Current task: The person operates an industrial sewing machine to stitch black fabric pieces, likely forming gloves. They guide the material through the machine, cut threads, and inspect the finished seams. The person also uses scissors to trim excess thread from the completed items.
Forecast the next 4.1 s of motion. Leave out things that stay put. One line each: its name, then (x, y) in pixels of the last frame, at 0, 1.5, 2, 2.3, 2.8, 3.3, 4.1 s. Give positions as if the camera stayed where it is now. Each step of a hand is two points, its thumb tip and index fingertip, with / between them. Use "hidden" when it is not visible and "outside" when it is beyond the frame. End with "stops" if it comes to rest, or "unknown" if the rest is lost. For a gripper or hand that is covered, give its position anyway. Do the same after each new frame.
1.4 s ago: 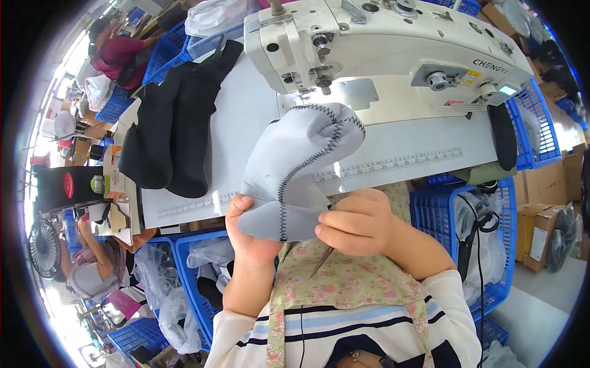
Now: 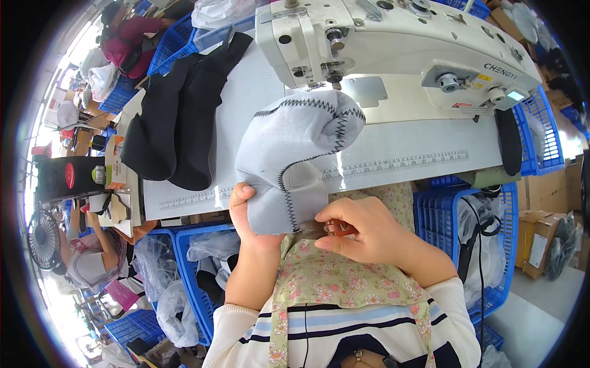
gray fabric bootie with black zigzag seams: (286, 158) (217, 258) (221, 269) hidden hidden hidden hidden
orange thread snips: (330, 228) (367, 224) (339, 204) (409, 139) (473, 131) stops
large black fabric upper with gray backing: (161, 120) (161, 120) (161, 120) (165, 114) (94, 157) (175, 189) (248, 168)
black sole-shaped fabric piece: (509, 141) (509, 141) (509, 141) (509, 141) (512, 127) (507, 136) (403, 135)
left hand: (242, 193)/(266, 153) (206, 259)/(209, 243) (183, 177)/(174, 169) (149, 128)/(148, 129) (103, 167)/(102, 161) (105, 175)/(104, 167) (275, 205)/(279, 183)
right hand: (319, 248)/(325, 221) (369, 258)/(361, 210) (333, 233)/(328, 194) (404, 151)/(408, 136) (502, 136)/(506, 136) (509, 141)/(510, 140) (437, 169)/(432, 155)

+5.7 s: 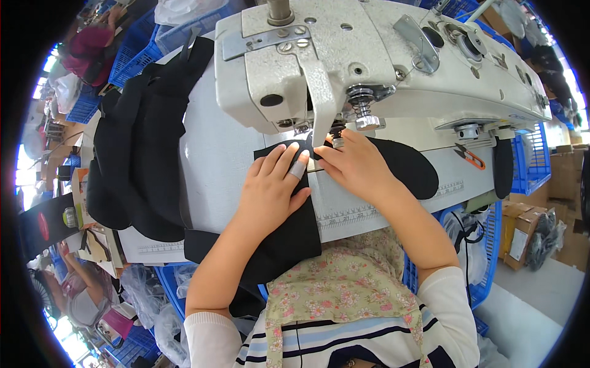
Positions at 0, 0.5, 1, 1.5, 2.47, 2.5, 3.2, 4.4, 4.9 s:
large black fabric upper with gray backing: (272, 241) (282, 230) (283, 228) (286, 227) (288, 229) (288, 228) (288, 234) (283, 227) (266, 215)
black sole-shaped fabric piece: (387, 162) (390, 148) (391, 144) (390, 143) (383, 140) (383, 140) (394, 141) (345, 199) (336, 194)
left hand: (305, 189)/(305, 153) (303, 175)/(298, 147) (305, 171)/(294, 154) (304, 171)/(291, 161) (304, 172)/(290, 158) (304, 172)/(290, 158) (307, 174)/(293, 158) (310, 187)/(299, 155) (303, 188)/(300, 155)
right hand: (326, 162)/(327, 154) (328, 152)/(328, 143) (333, 150)/(331, 143) (333, 151)/(327, 141) (443, 154)/(461, 137) (443, 154)/(461, 137) (347, 150)/(341, 140) (331, 167)/(325, 156) (327, 173)/(321, 158)

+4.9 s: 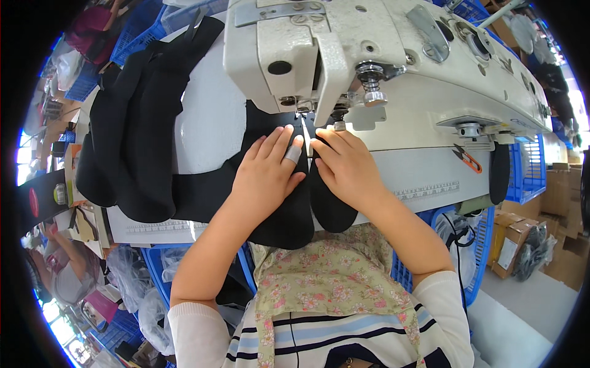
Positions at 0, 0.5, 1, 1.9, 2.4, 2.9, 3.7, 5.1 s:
large black fabric upper with gray backing: (258, 198) (251, 182) (245, 161) (230, 144) (225, 137) (219, 132) (224, 126) (216, 113)
black sole-shaped fabric piece: (330, 184) (325, 172) (321, 168) (319, 156) (318, 152) (318, 142) (318, 137) (319, 114)
left hand: (298, 174)/(297, 139) (291, 164)/(296, 135) (283, 151)/(291, 130) (300, 173)/(291, 130) (299, 169)/(286, 125) (302, 159)/(279, 125) (254, 170)/(264, 171) (285, 141)/(289, 135)
right hand: (323, 160)/(319, 145) (321, 155)/(314, 138) (320, 145)/(311, 130) (316, 152)/(317, 132) (320, 143)/(323, 129) (323, 131)/(332, 129) (347, 143)/(342, 137) (324, 135)/(325, 134)

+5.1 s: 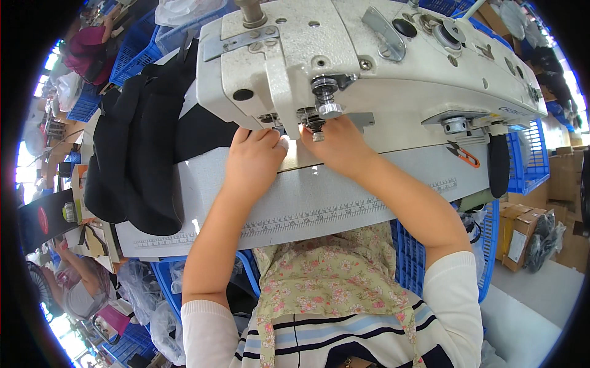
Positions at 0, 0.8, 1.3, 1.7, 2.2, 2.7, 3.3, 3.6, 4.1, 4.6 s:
large black fabric upper with gray backing: (210, 132) (213, 136) (213, 134) (212, 133) (220, 149) (217, 145) (226, 151) (226, 152) (227, 154) (219, 150)
left hand: (278, 153)/(280, 147) (277, 160)/(279, 151) (278, 157)/(280, 150) (263, 156)/(262, 152) (279, 161)/(277, 158) (275, 160)/(278, 150) (276, 166)/(277, 155) (280, 165)/(280, 154) (282, 158)/(283, 150) (264, 163)/(266, 150)
right hand: (315, 145)/(316, 143) (320, 141)/(319, 137) (309, 144)/(311, 142) (330, 139)/(331, 135) (314, 150)/(310, 143) (313, 149)/(313, 143) (326, 148)/(323, 143) (318, 149)/(319, 147) (311, 150)/(306, 144) (333, 137)/(318, 125)

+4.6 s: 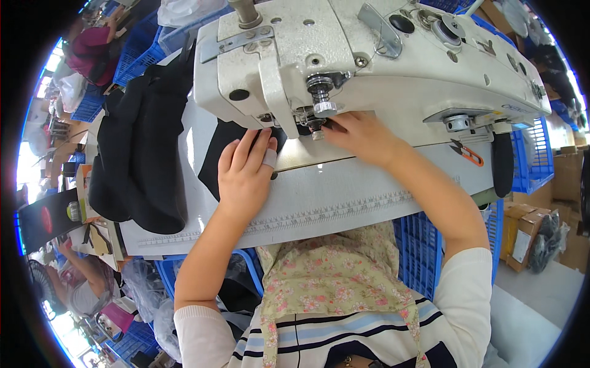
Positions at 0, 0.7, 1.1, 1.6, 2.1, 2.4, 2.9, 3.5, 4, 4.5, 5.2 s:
large black fabric upper with gray backing: (221, 149) (240, 145) (242, 149) (235, 148) (235, 148) (241, 146) (248, 144) (247, 143) (248, 140) (253, 140) (257, 140)
black sole-shaped fabric piece: (323, 123) (346, 117) (349, 120) (321, 129) (349, 119) stops
left hand: (266, 162)/(268, 149) (283, 171)/(282, 164) (287, 163)/(286, 157) (277, 163)/(276, 142) (273, 176)/(278, 160) (275, 180)/(280, 164) (283, 171)/(283, 156) (287, 165)/(286, 153) (288, 164)/(287, 149) (290, 165)/(289, 152) (287, 167)/(287, 156)
right hand: (336, 136)/(321, 124) (323, 151)/(326, 147) (313, 150)/(308, 140) (332, 138)/(328, 128) (323, 164)/(323, 160) (317, 164)/(319, 162) (309, 156)/(316, 154) (313, 149)/(312, 145) (319, 155)/(317, 147) stops

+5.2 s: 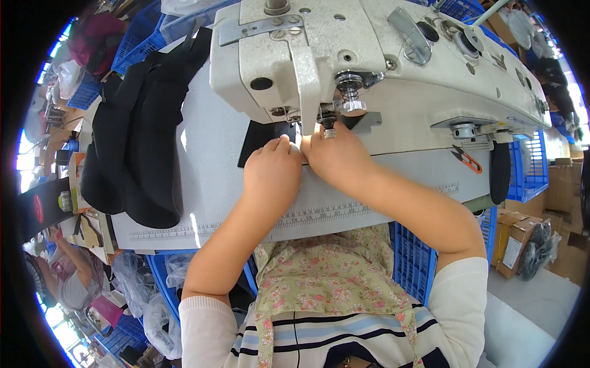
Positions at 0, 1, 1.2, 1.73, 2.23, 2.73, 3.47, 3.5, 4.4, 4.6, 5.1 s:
large black fabric upper with gray backing: (259, 134) (264, 130) (263, 130) (259, 130) (258, 130) (251, 130) (250, 127) (250, 127) (264, 127) (263, 127) hidden
black sole-shaped fabric piece: (350, 121) (353, 124) (351, 123) (351, 123) (322, 128) (311, 128) (316, 125) (316, 125) (349, 120) (352, 122) (347, 123)
left hand: (288, 163)/(289, 152) (287, 158)/(286, 154) (288, 157)/(286, 152) (290, 155)/(289, 149) (288, 155)/(286, 153) (285, 146)/(282, 145) (285, 141)/(284, 138) (285, 141)/(284, 137) (285, 154)/(282, 150) (284, 152)/(283, 147) (275, 148)/(277, 143)
right hand: (319, 152)/(319, 147) (320, 159)/(321, 152) (318, 156)/(319, 147) (316, 155)/(319, 144) (346, 129)/(334, 119) (331, 133)/(332, 129) (326, 146)/(324, 140) (325, 145)/(321, 137) (314, 154)/(316, 151) (314, 155)/(315, 151) (306, 155)/(309, 150)

